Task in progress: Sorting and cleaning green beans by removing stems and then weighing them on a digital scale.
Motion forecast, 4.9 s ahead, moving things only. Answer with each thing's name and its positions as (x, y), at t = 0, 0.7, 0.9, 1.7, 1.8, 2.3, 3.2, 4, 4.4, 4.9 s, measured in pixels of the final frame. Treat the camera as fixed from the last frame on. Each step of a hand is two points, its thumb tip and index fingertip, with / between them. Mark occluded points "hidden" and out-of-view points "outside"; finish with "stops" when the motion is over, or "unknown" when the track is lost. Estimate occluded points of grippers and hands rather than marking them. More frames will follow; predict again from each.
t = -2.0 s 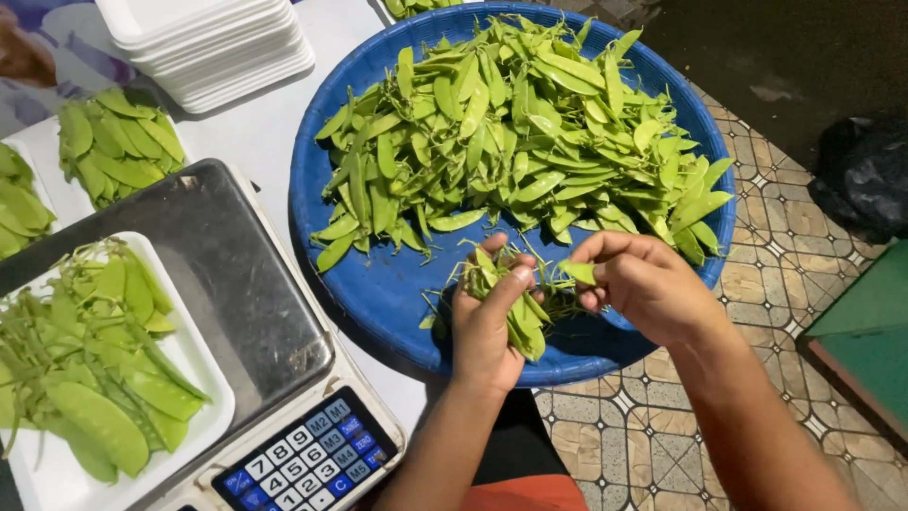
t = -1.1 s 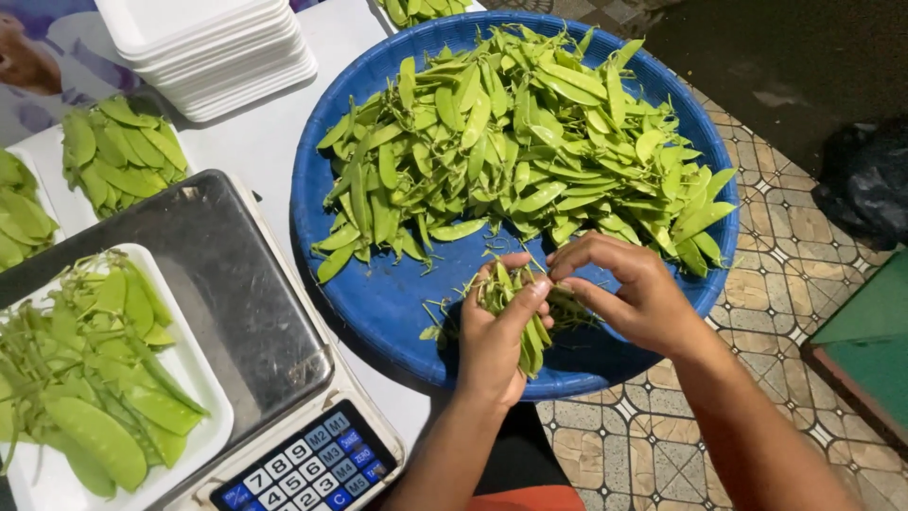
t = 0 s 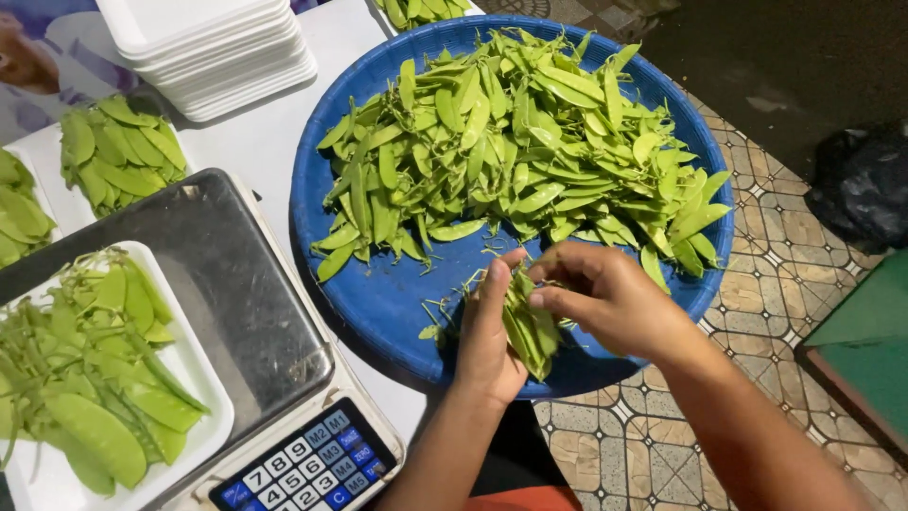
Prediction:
left hand: (495, 263)/(518, 252) (528, 277)/(537, 258) (545, 292)/(531, 255) (536, 292)/(522, 256) (535, 291)/(522, 255) (536, 289)/(523, 252) (504, 270)/(517, 252) (544, 296)/(533, 259) (539, 292)/(528, 257) (541, 290)/(521, 251)
right hand: (531, 298)/(527, 285) (569, 221)/(559, 214) (631, 211)/(631, 212) (653, 237)/(669, 224) (656, 236)/(671, 232) (632, 270)/(629, 276) (627, 226)/(615, 216) (596, 267)/(601, 266) (602, 278)/(600, 268) (612, 269)/(600, 269)

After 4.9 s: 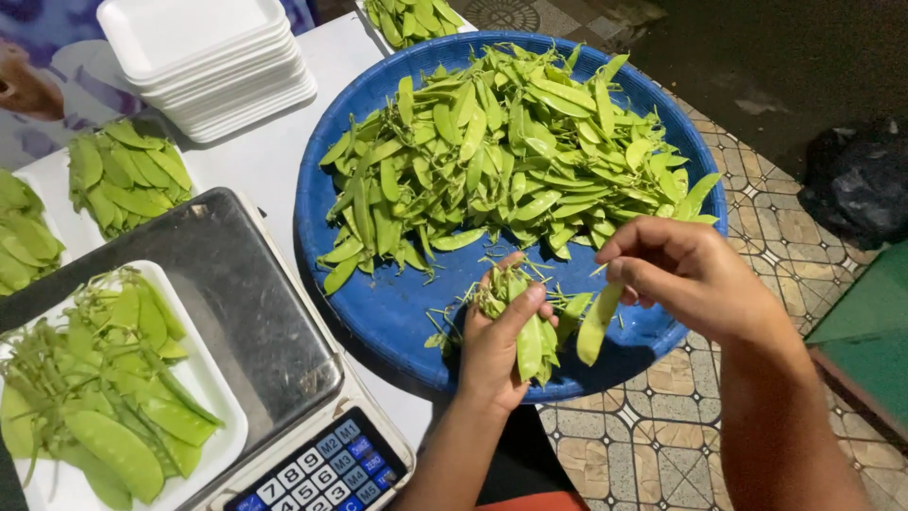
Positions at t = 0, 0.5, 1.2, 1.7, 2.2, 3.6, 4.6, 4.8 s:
large bunch of green pea pods: (525, 324) (531, 330) (521, 322) (521, 323) (524, 328) (119, 391) (91, 284) (88, 277)
single green pea pod: (597, 321) (534, 353) hidden hidden hidden hidden hidden hidden
left hand: (543, 292)/(522, 255) (549, 303)/(532, 262) (516, 281)/(506, 259) (530, 288)/(510, 256) (543, 310)/(480, 258) outside/(62, 315) (4, 313)/(51, 310) (7, 309)/(53, 314)
right hand: (611, 269)/(599, 270) (570, 261)/(557, 239) (599, 278)/(596, 271) (603, 267)/(579, 246) (620, 301)/(565, 266) (149, 428)/(138, 381) (111, 268)/(128, 250) (97, 264)/(124, 244)

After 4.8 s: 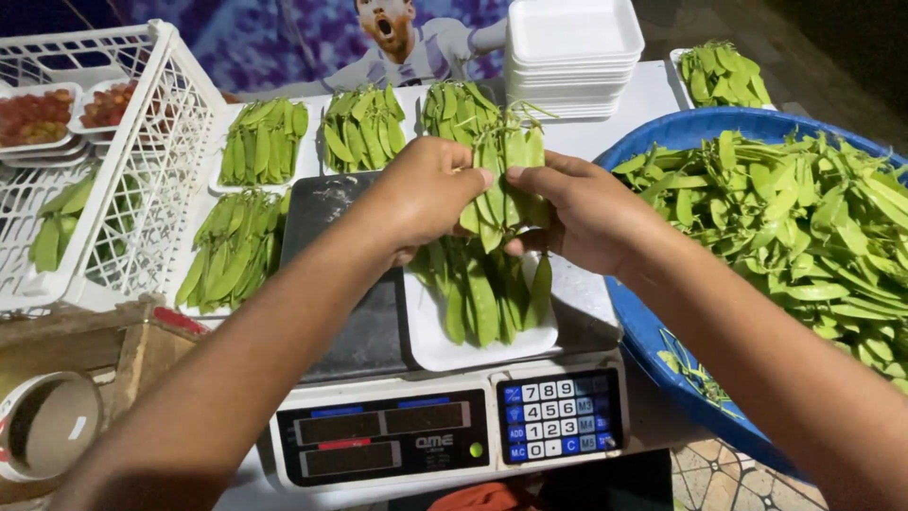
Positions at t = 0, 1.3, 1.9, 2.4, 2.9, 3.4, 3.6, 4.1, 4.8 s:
large bunch of green pea pods: (505, 182) (524, 196) (530, 197) (528, 202) (518, 206) (498, 221) (479, 228) (481, 226) (538, 197)
left hand: (482, 181)/(482, 196) (429, 226)/(422, 217) (439, 229)/(425, 215) (394, 291)/(399, 272) (410, 302)/(415, 298) (419, 294)/(433, 293) (445, 244)/(440, 237) (424, 270)/(415, 261) (423, 295)/(415, 279)
right hand: (515, 176)/(506, 170) (523, 194)/(520, 185) (525, 197)/(521, 188) (529, 202)/(522, 195) (512, 209)/(506, 201) (490, 228)/(487, 214) (470, 235)/(466, 219) (469, 231)/(468, 221) (530, 198)/(521, 188)

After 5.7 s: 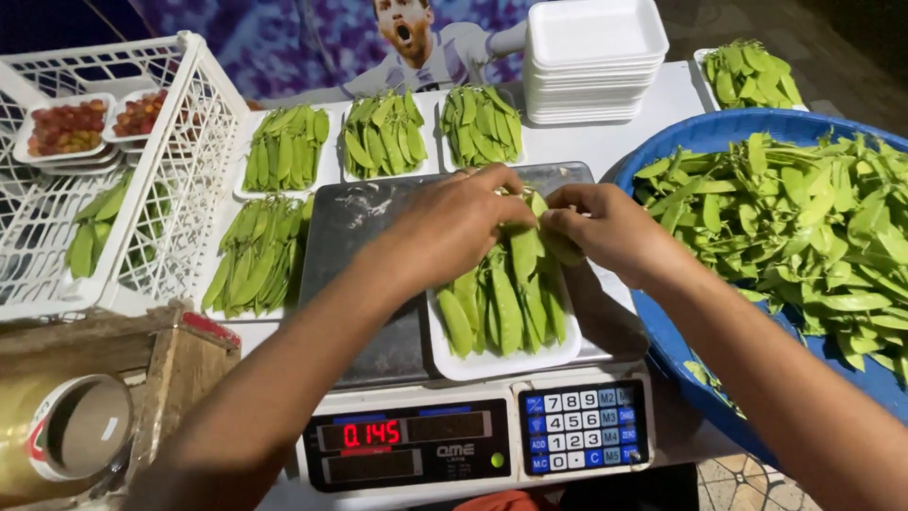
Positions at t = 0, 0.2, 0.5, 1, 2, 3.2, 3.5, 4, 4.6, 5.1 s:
large bunch of green pea pods: (549, 231) (548, 238) (548, 233) (543, 242) (537, 277) stops
left hand: (483, 234)/(531, 230) (492, 238)/(530, 243) (492, 223)/(513, 232) (466, 236)/(485, 252) (478, 244)/(491, 238) (480, 240)/(499, 234) (484, 240)/(502, 235) (476, 237)/(496, 234) (426, 267)/(453, 253) outside
right hand: (547, 221)/(536, 222) (548, 227)/(537, 228) (556, 221)/(545, 219) (548, 227)/(545, 229) (559, 242)/(558, 242) (577, 263)/(570, 266) (561, 256)/(552, 245) (546, 259)/(545, 237) (577, 263)/(565, 252) (640, 351)/(627, 342)

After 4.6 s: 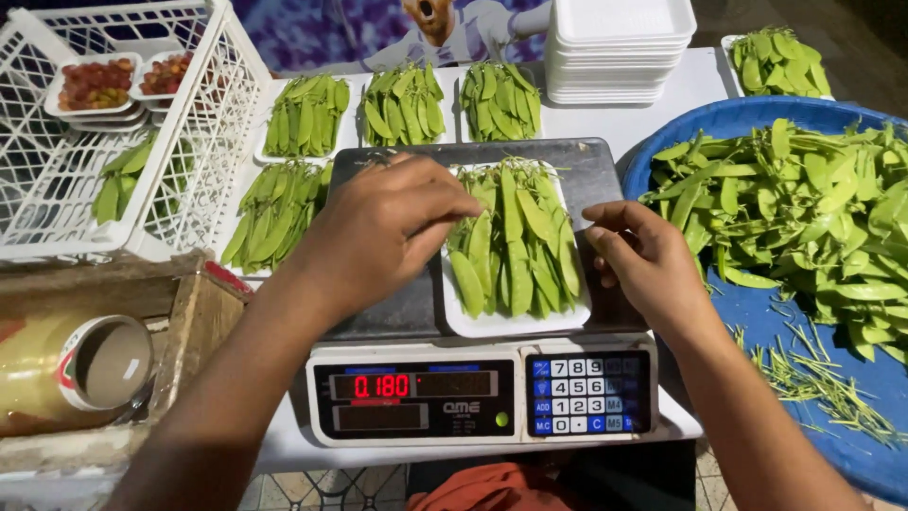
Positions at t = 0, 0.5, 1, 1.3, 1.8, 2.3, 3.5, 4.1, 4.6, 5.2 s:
small bunch of green pea pods: hidden hidden hidden hidden hidden hidden hidden (798, 345) (775, 335) (803, 343)
left hand: (452, 220)/(479, 207) outside outside outside outside outside (771, 307)/(776, 291) (775, 302)/(777, 284) (744, 299)/(771, 284) (804, 314)/(813, 303)
right hand: (597, 233)/(586, 222) (656, 319)/(642, 310) (903, 451)/(869, 438) outside outside outside (816, 344)/(834, 340) (847, 355)/(836, 340) (868, 368)/(871, 360) outside

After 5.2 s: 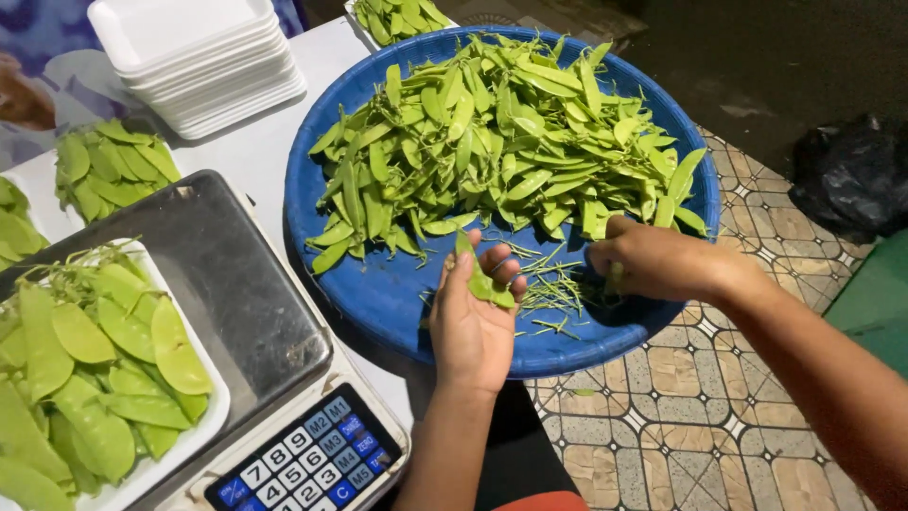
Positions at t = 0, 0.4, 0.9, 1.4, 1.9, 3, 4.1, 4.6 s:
small bunch of green pea pods: (482, 277) (503, 283) (527, 278) (525, 291) (524, 290) (529, 295) (523, 298) (536, 295)
left hand: (464, 255)/(475, 235) (477, 246)/(499, 237) (494, 241)/(517, 231) (522, 254)/(533, 233) (514, 245)/(522, 229) (487, 242)/(514, 238) (524, 256)/(524, 240) (578, 281)/(561, 256)
right hand: (623, 295)/(612, 281) (623, 288)/(627, 275) (596, 227)/(591, 216) (660, 219)/(658, 227) (578, 250)/(557, 218) (565, 237)/(543, 212) (620, 247)/(617, 259) (603, 249)/(599, 266)

